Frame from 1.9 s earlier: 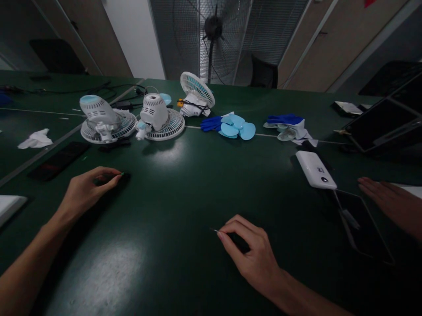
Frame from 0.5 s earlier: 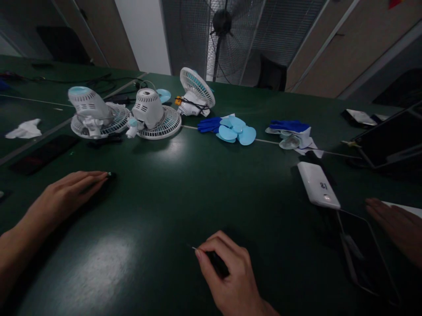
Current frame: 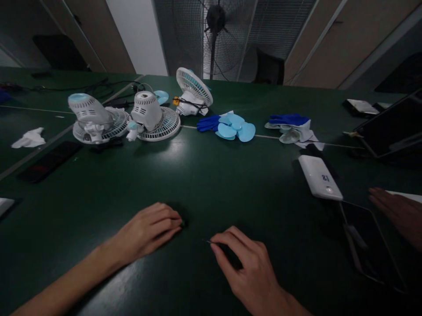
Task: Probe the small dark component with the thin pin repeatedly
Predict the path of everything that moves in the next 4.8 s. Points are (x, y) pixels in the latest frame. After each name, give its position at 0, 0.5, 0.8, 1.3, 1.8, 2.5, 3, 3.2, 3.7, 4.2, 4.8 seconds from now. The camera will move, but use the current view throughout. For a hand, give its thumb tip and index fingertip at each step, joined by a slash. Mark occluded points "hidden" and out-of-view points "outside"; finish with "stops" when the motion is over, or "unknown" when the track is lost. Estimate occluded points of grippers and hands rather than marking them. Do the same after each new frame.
small dark component: (182, 225) (198, 232) (198, 233) (201, 235) (194, 234) (169, 201) (121, 175) stops
thin metal pin: (208, 241) (210, 237) (205, 238) (205, 237) (207, 235) (217, 233) stops
left hand: (172, 227)/(181, 223) (195, 240)/(203, 228) (195, 240)/(202, 233) (196, 240)/(202, 233) (168, 231)/(177, 224) (153, 217)/(162, 215) (116, 188)/(121, 182) (109, 182)/(111, 175) (102, 169)/(101, 163) (105, 170)/(101, 164) (106, 171)/(101, 163)
right hand: (216, 246)/(209, 247) (222, 242)/(215, 244) (216, 243)/(210, 243) (215, 242)/(207, 241) (218, 242)/(211, 238) (226, 239)/(220, 237) stops

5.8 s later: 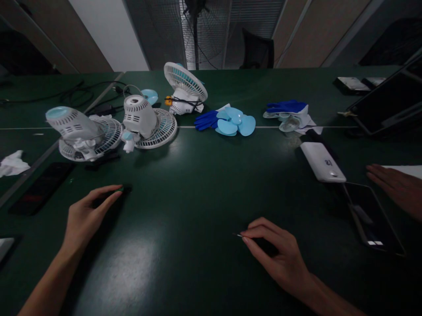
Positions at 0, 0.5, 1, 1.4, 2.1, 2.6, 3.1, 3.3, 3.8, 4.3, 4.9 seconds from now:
small dark component: (125, 189) (125, 189) (125, 190) (144, 199) (217, 240) (217, 241) (218, 242) (214, 244) (121, 191) stops
thin metal pin: (239, 235) (239, 235) (239, 235) (236, 233) (228, 243) (226, 242) (225, 248) (226, 246) stops
left hand: (121, 195)/(119, 186) (121, 195)/(119, 187) (122, 195)/(117, 188) (143, 206)/(142, 198) (216, 246)/(219, 238) (217, 247)/(220, 241) (216, 247)/(220, 240) (205, 248)/(216, 242) (121, 197)/(121, 189) (104, 201)/(101, 197) (116, 198)/(113, 189)
right hand: (247, 239)/(242, 238) (247, 240)/(242, 238) (248, 239)/(242, 238) (245, 238)/(240, 237) (241, 246)/(233, 246) (238, 246)/(230, 246) (238, 250)/(230, 250) stops

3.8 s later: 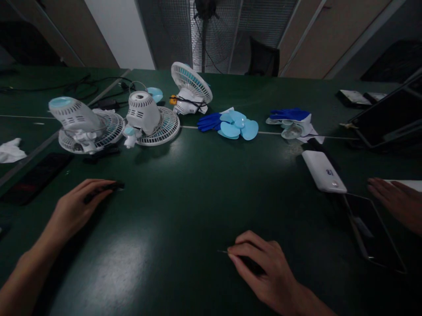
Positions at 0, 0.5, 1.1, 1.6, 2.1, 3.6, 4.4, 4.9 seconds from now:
small dark component: (117, 186) (114, 187) (115, 187) (112, 186) (110, 189) (217, 300) (157, 236) (100, 188)
thin metal pin: (224, 252) (224, 250) (225, 251) (224, 253) (222, 263) (227, 308) (237, 288) (244, 278)
left hand: (117, 192)/(118, 184) (100, 195)/(97, 192) (112, 193)/(109, 184) (109, 190)/(107, 184) (108, 198)/(109, 188) (214, 313)/(219, 302) (149, 241)/(160, 228) (96, 196)/(98, 178)
right hand: (235, 255)/(229, 255) (236, 254)/(229, 255) (235, 255)/(228, 255) (234, 258)/(229, 258) (232, 269)/(228, 265) outside/(233, 312) (247, 302)/(243, 290) (251, 289)/(249, 281)

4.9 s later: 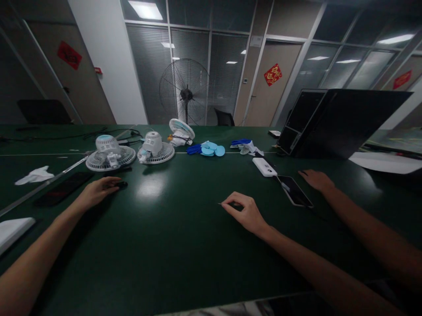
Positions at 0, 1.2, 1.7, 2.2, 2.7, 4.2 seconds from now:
small dark component: (123, 184) (121, 185) (125, 186) (123, 185) (123, 185) (209, 221)
thin metal pin: (220, 204) (219, 203) (220, 204) (219, 204) (219, 205) (214, 216)
left hand: (122, 187)/(119, 182) (115, 182)/(113, 179) (126, 185)/(123, 182) (123, 184)/(120, 182) (119, 185)/(116, 183) (207, 224)/(209, 223)
right hand: (223, 205)/(223, 207) (224, 205)/(223, 207) (224, 206)/(222, 206) (223, 206)/(222, 207) (224, 207)/(221, 207) (220, 218)/(219, 218)

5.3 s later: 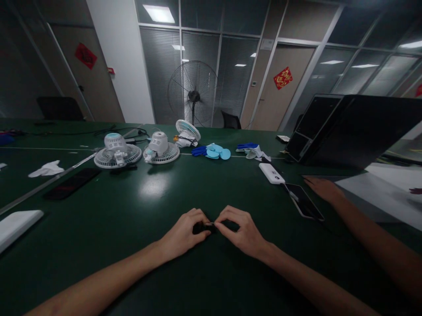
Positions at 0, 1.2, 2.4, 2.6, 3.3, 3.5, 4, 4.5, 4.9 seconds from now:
small dark component: (211, 226) (131, 191) (133, 190) (134, 190) (134, 190) (134, 190) (139, 187) stops
thin metal pin: (213, 223) (222, 217) stops
left hand: (210, 233)/(211, 230) (123, 193)/(120, 187) (133, 191)/(132, 188) (135, 191)/(133, 188) (134, 189)/(131, 189) (136, 192)/(135, 189) (139, 190)/(139, 187) (140, 191)/(139, 187) (142, 190)/(141, 186)
right hand: (217, 226)/(216, 226) (227, 219)/(226, 220) stops

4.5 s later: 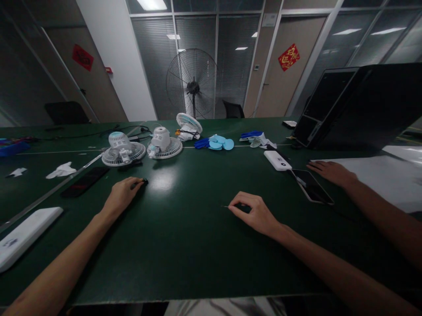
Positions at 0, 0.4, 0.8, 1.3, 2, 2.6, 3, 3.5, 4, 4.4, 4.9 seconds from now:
small dark component: (145, 182) (147, 182) (207, 203) (220, 212) (220, 212) (152, 183) (137, 181) stops
left hand: (146, 185)/(145, 182) (148, 184)/(147, 180) (204, 207)/(207, 202) (217, 216)/(220, 210) (217, 215)/(220, 211) (152, 186)/(151, 181) (132, 185)/(130, 182) (127, 179)/(125, 178) (132, 178)/(131, 174) (141, 181)/(140, 178) (139, 179)/(137, 177)

